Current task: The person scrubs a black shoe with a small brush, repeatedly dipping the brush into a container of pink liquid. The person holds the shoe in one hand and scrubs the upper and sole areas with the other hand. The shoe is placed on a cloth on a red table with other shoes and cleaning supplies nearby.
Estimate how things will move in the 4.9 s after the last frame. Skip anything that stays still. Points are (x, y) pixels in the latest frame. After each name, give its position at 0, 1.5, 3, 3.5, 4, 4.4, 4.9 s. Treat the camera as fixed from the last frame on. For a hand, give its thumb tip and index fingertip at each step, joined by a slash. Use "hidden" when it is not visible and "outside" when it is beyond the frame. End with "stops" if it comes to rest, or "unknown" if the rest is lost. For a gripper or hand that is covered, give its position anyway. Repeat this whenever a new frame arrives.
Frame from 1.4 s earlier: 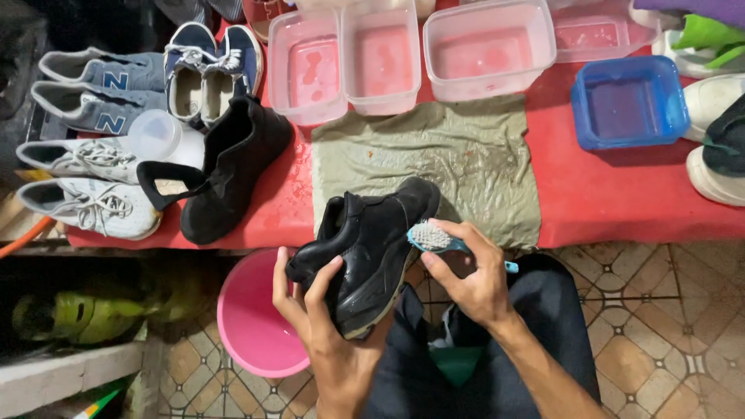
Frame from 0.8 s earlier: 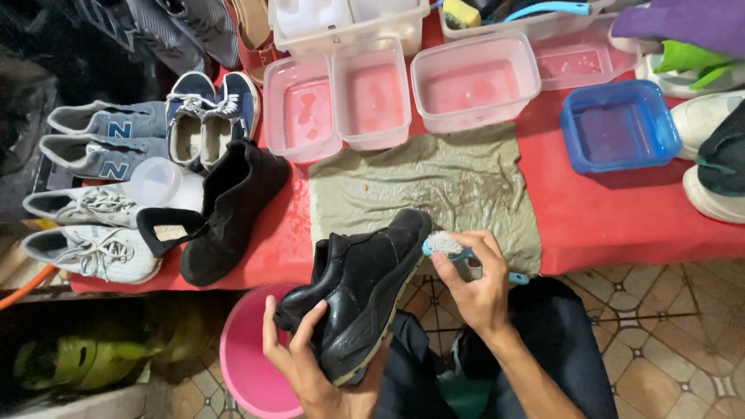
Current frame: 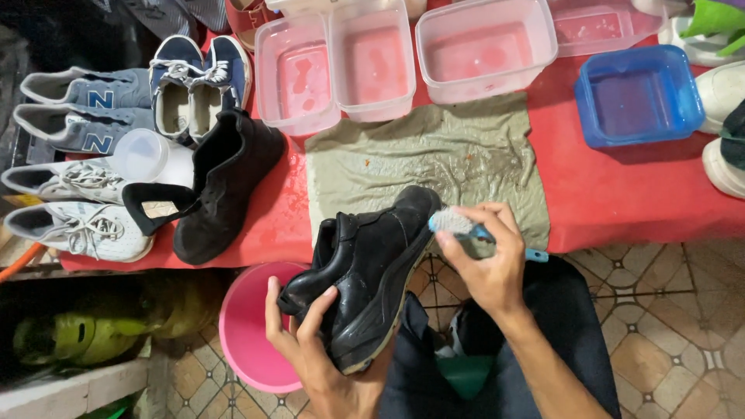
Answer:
black leather shoe: (363, 277) (341, 269) (333, 286) (332, 288) (336, 292) (340, 289) (345, 285)
small blue brush with white bristles: (480, 234) (471, 237) (453, 244) (439, 258) (429, 277) (409, 307) (419, 301)
left hand: (395, 311)/(329, 291) (364, 315)/(296, 287) (364, 331)/(305, 295) (361, 329)/(305, 296) (362, 333)/(310, 299) (364, 339)/(311, 301) (374, 330)/(314, 298)
right hand: (442, 232)/(454, 212) (426, 238)/(439, 215) (426, 245)/(437, 226) (412, 258)/(425, 237) (400, 276)/(406, 252) (368, 316)/(372, 281) (381, 308)/(385, 279)

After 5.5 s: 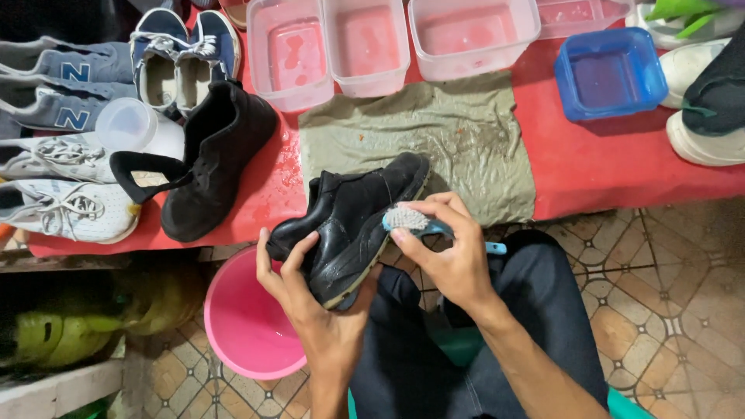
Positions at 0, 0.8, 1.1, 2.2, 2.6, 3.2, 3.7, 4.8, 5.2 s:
black leather shoe: (349, 227) (347, 226) (344, 226) (342, 226) (353, 227) (336, 228) (331, 224) (344, 227) (342, 225)
small blue brush with white bristles: (436, 228) (430, 235) (436, 229) (673, 303) (724, 319) (437, 226) (426, 235) (419, 263) (437, 240)
left hand: (377, 267)/(314, 237) (374, 268)/(312, 237) (369, 269)/(309, 236) (371, 265)/(308, 232) (381, 271)/(324, 236) (359, 268)/(298, 235) (359, 262)/(296, 233) (365, 271)/(309, 236) (361, 271)/(306, 235)

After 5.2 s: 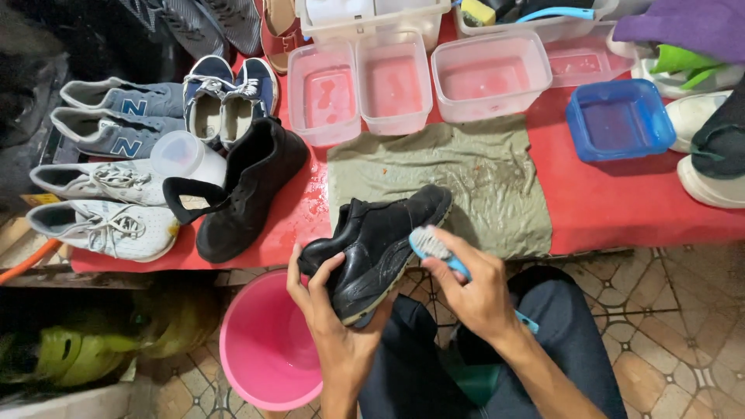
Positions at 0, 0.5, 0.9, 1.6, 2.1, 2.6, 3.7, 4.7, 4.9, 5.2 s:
small blue brush with white bristles: (461, 269) (481, 240) (463, 260) (637, 55) (595, 56) (604, 52) (482, 226) (442, 255) (438, 265) (426, 281)
left hand: (391, 294)/(343, 257) (385, 296)/(337, 257) (382, 293)/(333, 255) (355, 279)/(336, 261) (346, 285)/(299, 263) (348, 285)/(327, 272) (372, 295)/(321, 242) (384, 292)/(329, 244) stops
right hand: (424, 261)/(429, 231) (457, 234)/(462, 207) (435, 260)/(436, 228) (601, 45)/(614, 36) (566, 50)/(574, 50) (573, 46)/(587, 38) (450, 233)/(452, 211) (405, 261)/(416, 239) (402, 273)/(409, 249) (394, 281)/(401, 255)

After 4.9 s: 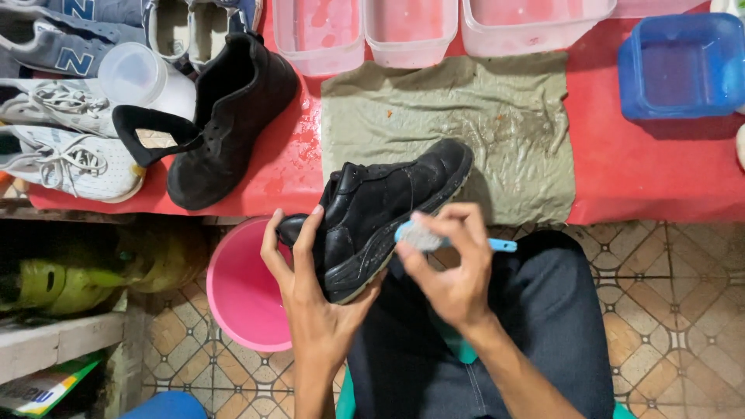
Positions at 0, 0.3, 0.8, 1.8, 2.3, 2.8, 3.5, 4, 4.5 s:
black leather shoe: (372, 215) (377, 217) (379, 221) (368, 209) (363, 207) (360, 211) (358, 206) stops
small blue brush with white bristles: (448, 240) (432, 258) (485, 225) (508, 189) (510, 167) (509, 161) (505, 171) (497, 173) (485, 168)
left hand: (382, 272)/(318, 211) (384, 272)/(321, 212) (384, 275)/(327, 213) (351, 265)/(298, 208) (346, 266)/(296, 213) (343, 268)/(295, 215) stops
right hand: (404, 246)/(415, 218) (394, 255)/(405, 225) (440, 217)/(456, 190) (466, 183)/(473, 159) (470, 168)/(473, 147) (468, 166)/(468, 144) (458, 173)/(465, 147) (458, 172)/(463, 146) (447, 173)/(447, 149)

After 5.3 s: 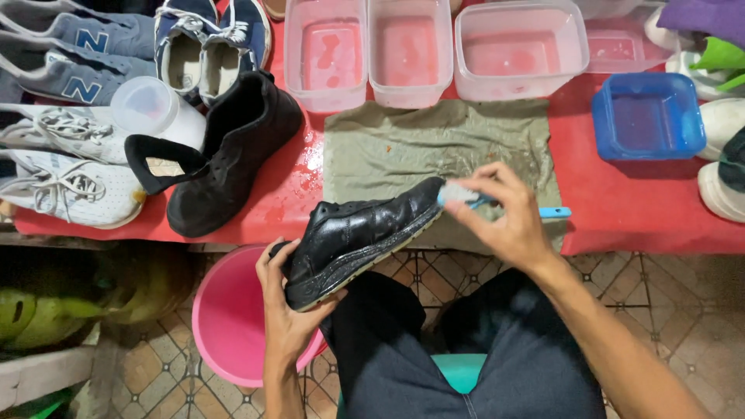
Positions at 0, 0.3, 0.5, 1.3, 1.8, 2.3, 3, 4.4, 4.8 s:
black leather shoe: (356, 240) (359, 239) (358, 239) (356, 240) (364, 242) (373, 245) stops
small blue brush with white bristles: (494, 201) (505, 194) (494, 205) (511, 203) (496, 215) (505, 227) (521, 237) (474, 257) (504, 238)
left hand: (344, 294)/(299, 244) (344, 296)/(299, 247) (342, 295)/(297, 246) (342, 294)/(295, 245) (353, 297)/(306, 246) (360, 300)/(315, 245) (365, 310)/(324, 249) stops
right hand: (451, 200)/(456, 179) (455, 198)/(460, 178) (451, 202)/(456, 181) (466, 200)/(475, 178) (449, 218)/(458, 198) (449, 224)/(462, 205) (461, 229)/(474, 209) (430, 251)/(447, 228) (456, 228)/(469, 208)

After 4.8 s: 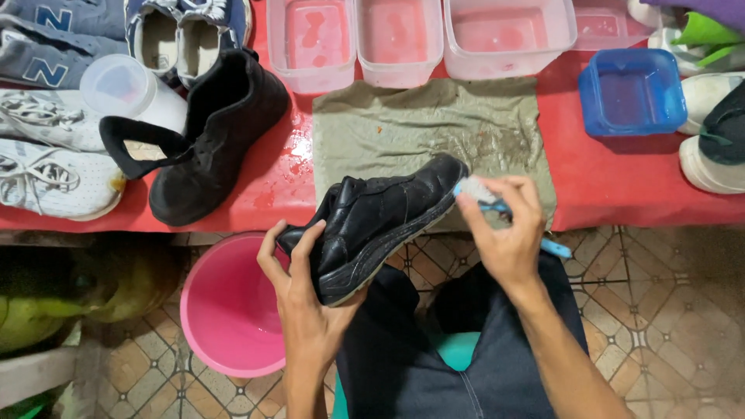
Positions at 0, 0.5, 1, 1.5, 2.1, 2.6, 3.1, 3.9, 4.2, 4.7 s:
small blue brush with white bristles: (505, 211) (511, 203) (481, 226) (474, 234) (508, 214) (509, 195) (509, 196) (511, 173) (502, 179) (475, 228)
left hand: (365, 283)/(321, 224) (364, 284)/(318, 225) (368, 279)/(318, 224) (371, 280)/(321, 227) (366, 282)/(320, 226) (364, 278)/(316, 225) (365, 284)/(318, 227) (351, 281)/(306, 229) (352, 279)/(306, 228) (372, 280)/(316, 226)
right hand: (457, 202)/(469, 182) (462, 200)/(472, 181) (432, 218)/(449, 196) (428, 227)/(446, 206) (457, 204)/(471, 183) (460, 192)/(470, 171) (463, 196)/(469, 174) (467, 171)/(466, 153) (460, 183)/(456, 163) (409, 230)/(424, 200)

